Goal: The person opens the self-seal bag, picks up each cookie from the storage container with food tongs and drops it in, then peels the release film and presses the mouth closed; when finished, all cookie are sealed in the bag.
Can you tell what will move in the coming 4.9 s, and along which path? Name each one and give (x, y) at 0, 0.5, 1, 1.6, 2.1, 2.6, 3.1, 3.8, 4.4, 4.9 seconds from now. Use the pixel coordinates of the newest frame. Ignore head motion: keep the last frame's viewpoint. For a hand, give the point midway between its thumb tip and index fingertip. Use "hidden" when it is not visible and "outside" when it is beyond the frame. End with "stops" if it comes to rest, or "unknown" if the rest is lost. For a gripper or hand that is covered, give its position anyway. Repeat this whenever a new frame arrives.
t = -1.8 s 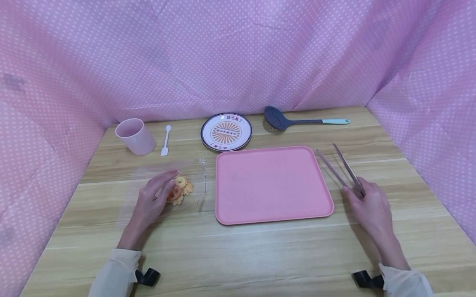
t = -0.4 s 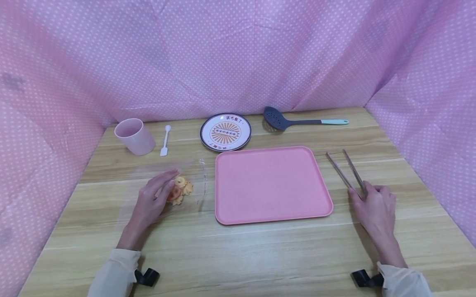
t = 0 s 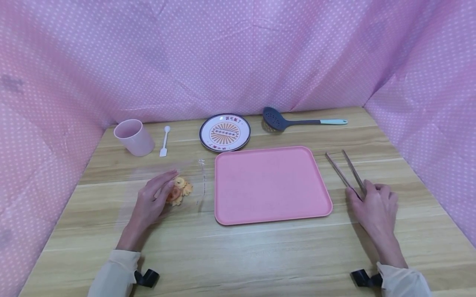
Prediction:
metal food tongs: (356, 183) (360, 192) stops
left hand: (171, 181) (170, 180) (170, 180) (171, 180) (171, 181) (171, 180) (179, 163) (192, 162) (185, 157) (168, 151)
right hand: (359, 187) (327, 180) (258, 195) (207, 204) (186, 210) (185, 212) (185, 212) (186, 212) (189, 209) (198, 201)

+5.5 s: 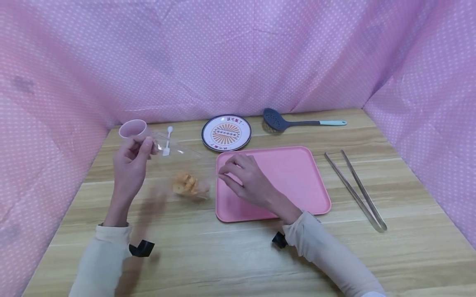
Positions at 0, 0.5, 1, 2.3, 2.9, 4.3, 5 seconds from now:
clear self-seal bag of cookies: (183, 172) (194, 164) (215, 165) (241, 162) (235, 170) (236, 171) (239, 171)
left hand: (148, 142) (155, 133) (176, 134) (202, 131) (220, 137) (226, 135) (230, 134)
right hand: (218, 177) (240, 160) (263, 155) (285, 137) (237, 137) (231, 128) (239, 125)

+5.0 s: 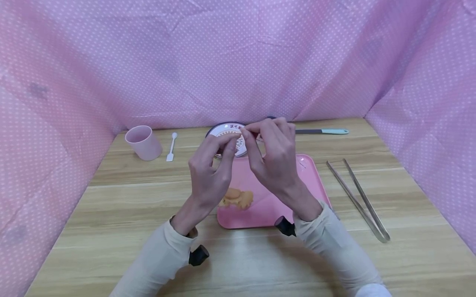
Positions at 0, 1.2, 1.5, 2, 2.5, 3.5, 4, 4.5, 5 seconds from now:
thin clear release film strip: hidden (259, 133) (266, 134) (279, 137) (292, 138) (313, 146) (320, 150) (326, 152) (333, 153)
left hand: (234, 139) (221, 136) (217, 135) (210, 137) (207, 137) (202, 136) (199, 135) (203, 135) (209, 136)
right hand: (243, 131) (270, 122) (280, 123) (298, 126) (315, 129) (347, 138) (357, 145) (362, 149) (365, 152)

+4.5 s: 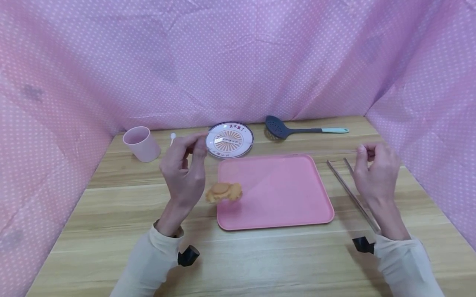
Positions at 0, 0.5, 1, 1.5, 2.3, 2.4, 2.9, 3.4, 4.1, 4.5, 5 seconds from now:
clear self-seal bag of cookies: (239, 172) (244, 173) (236, 172) (234, 170) (235, 171) (235, 171) (239, 172) (243, 173) (242, 171) (247, 171) (252, 167)
thin clear release film strip: (327, 152) (334, 153) (351, 166) (354, 172) (353, 174) (353, 174) (353, 175) (354, 176) hidden hidden hidden
left hand: (201, 136) (207, 137) (205, 137) (202, 137) (204, 137) (204, 137) (208, 137) (214, 138) (197, 137) (196, 137) (201, 136)
right hand: (364, 149) (367, 151) (377, 153) (381, 153) (372, 160) (371, 160) (337, 158) (281, 165) (289, 158) (293, 151) (299, 143)

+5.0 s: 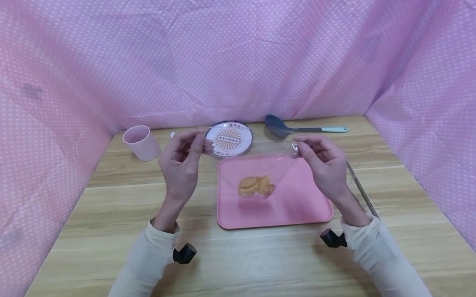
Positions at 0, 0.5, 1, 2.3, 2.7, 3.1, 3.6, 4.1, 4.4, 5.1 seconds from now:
clear self-seal bag of cookies: (251, 166) (255, 166) (258, 171) (251, 170) (242, 170) (247, 176) (246, 175) (243, 175) (243, 174) (239, 174)
left hand: (200, 135) (200, 138) (197, 144) (229, 137) (234, 141) (239, 146) (232, 152) (216, 151) (211, 147) (197, 147)
right hand: (298, 143) (302, 142) (305, 151) (288, 150) (261, 149) (247, 162) (258, 164) (277, 170) (280, 171) (281, 170)

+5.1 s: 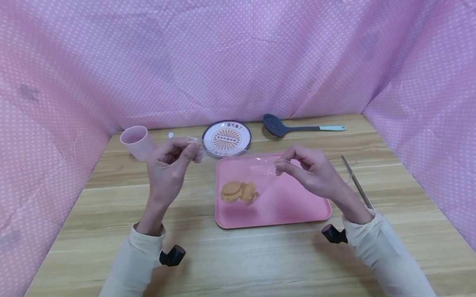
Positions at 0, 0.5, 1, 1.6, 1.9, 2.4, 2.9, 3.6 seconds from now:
clear self-seal bag of cookies: (236, 173) (237, 173) (230, 173) (198, 180) (181, 196) (181, 200) (182, 190) (186, 188)
left hand: (193, 147) (194, 149) (186, 151) (149, 160) (132, 175) (133, 181) (145, 163) (157, 158)
right hand: (278, 169) (281, 164) (273, 160) (239, 169) (225, 182) (216, 181) (210, 162) (212, 157)

